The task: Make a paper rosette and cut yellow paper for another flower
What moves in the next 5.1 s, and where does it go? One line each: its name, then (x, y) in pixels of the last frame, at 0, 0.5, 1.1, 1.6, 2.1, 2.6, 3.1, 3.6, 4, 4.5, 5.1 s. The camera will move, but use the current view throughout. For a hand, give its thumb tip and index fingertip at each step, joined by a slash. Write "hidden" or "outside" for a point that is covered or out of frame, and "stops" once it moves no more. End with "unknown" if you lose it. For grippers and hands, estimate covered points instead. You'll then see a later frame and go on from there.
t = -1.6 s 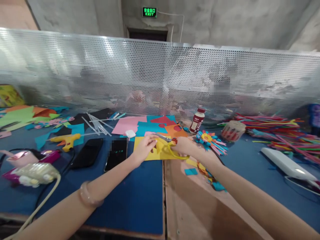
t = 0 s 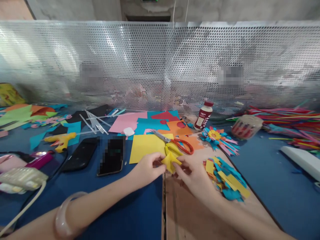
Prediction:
left hand: (169, 166)/(169, 166) (167, 163)/(167, 162) (168, 163)/(168, 163) (165, 158)/(167, 154) (166, 157)/(169, 159) (167, 161)/(167, 160) (167, 161)/(168, 160) (168, 160)/(168, 159) (167, 161)/(168, 160) (168, 161)/(168, 159) (168, 162)/(166, 161)
right hand: (173, 164)/(173, 164) (175, 158)/(172, 167) (170, 167)/(171, 161) (176, 159)/(174, 156) (176, 161)/(175, 158) (172, 161)/(170, 160) (172, 163)/(169, 162) stops

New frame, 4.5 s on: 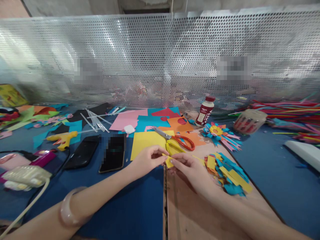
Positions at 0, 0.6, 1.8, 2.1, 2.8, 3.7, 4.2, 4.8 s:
small folded yellow paper piece: (169, 161) (169, 161) (168, 158) (168, 159) (169, 159) (168, 163) (169, 164) (170, 171)
left hand: (168, 157)/(169, 156) (169, 158)/(167, 158) (168, 156)/(166, 154) (168, 157)/(166, 155) (167, 153)/(165, 158) (168, 155)/(167, 163) (170, 158)/(169, 160) (169, 162)/(168, 163)
right hand: (172, 159)/(170, 159) (171, 159)/(170, 160) (172, 158)/(171, 158) (172, 158)/(170, 160) (173, 157)/(172, 160) (167, 166)/(167, 167) (167, 166)/(168, 172) (168, 164)/(176, 178)

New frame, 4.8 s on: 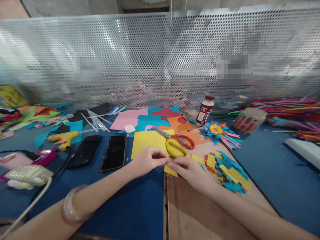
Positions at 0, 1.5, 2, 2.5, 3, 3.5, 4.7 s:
small folded yellow paper piece: (170, 169) (165, 161) (169, 162) (169, 157) (169, 157) (170, 161) (168, 165)
left hand: (169, 160)/(169, 162) (164, 152)/(160, 158) (171, 160)/(169, 158) (169, 155)/(166, 153) (165, 150)/(167, 152) (170, 158)/(169, 156) (167, 162)/(167, 164)
right hand: (168, 162)/(176, 176) (166, 170)/(168, 159) (176, 165)/(170, 155) (173, 157)/(172, 156) (176, 157)/(171, 153) (173, 156)/(170, 157) (170, 164)/(173, 169)

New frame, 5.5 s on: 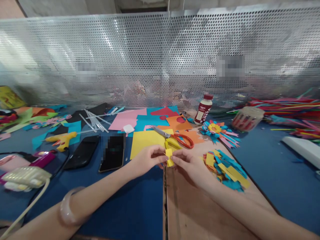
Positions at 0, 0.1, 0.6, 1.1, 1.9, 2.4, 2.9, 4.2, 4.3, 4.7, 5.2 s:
small folded yellow paper piece: (170, 158) (169, 158) (164, 160) (169, 157) (169, 158) (168, 160) (168, 161) (168, 165) (169, 167) (171, 170) (169, 164)
left hand: (170, 158)/(170, 157) (170, 159)/(169, 157) (170, 162)/(164, 158) (167, 159)/(166, 160) (168, 155)/(168, 154) (167, 159)/(168, 157) (169, 159)/(168, 158) (169, 164)/(169, 154) (169, 166)/(170, 152) (169, 168)/(171, 144) (169, 164)/(166, 162)
right hand: (171, 156)/(170, 158) (170, 157)/(169, 159) (166, 167)/(164, 167) (171, 158)/(166, 158) (176, 155)/(170, 153) (171, 157)/(167, 156) (170, 157)/(167, 158) (168, 162)/(166, 164) (168, 163)/(166, 166) (173, 165)/(172, 170) (175, 162)/(171, 166)

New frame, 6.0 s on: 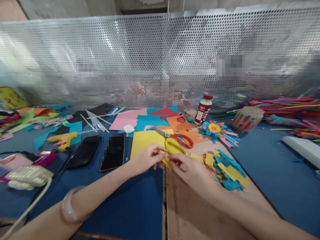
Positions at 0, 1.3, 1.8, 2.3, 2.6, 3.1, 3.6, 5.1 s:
small folded yellow paper piece: (166, 161) (166, 157) (165, 160) (166, 157) (167, 158) (169, 161) (167, 161) (174, 155)
left hand: (168, 156)/(167, 153) (165, 161)/(169, 147) (162, 160)/(167, 146) (165, 158)/(168, 147) (167, 158)/(169, 153) (169, 160)/(171, 158) (166, 161)/(171, 161) (174, 165)/(172, 154)
right hand: (173, 163)/(168, 161) (174, 162)/(168, 157) (171, 163)/(166, 159) (173, 160)/(168, 158) (174, 159)/(169, 159) (173, 161)/(171, 162) (173, 163)/(169, 164) (177, 154)/(180, 145)

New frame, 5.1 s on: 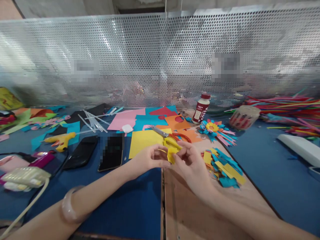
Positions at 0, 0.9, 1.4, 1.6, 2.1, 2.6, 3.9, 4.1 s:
small folded yellow paper piece: (171, 154) (165, 152) (165, 155) (166, 155) (166, 157) (165, 157) (167, 157) (169, 158)
left hand: (171, 164)/(170, 153) (163, 152)/(164, 152) (165, 157)/(167, 159) (166, 157)/(168, 158) (168, 156)/(168, 156) (166, 149)/(166, 154) (169, 155)/(167, 154) (168, 154)/(166, 155)
right hand: (175, 153)/(178, 144) (171, 154)/(170, 148) (171, 157)/(166, 155) (172, 157)/(167, 155) (171, 157)/(166, 155) (171, 158)/(165, 156) (173, 160)/(171, 162) (174, 160)/(175, 164)

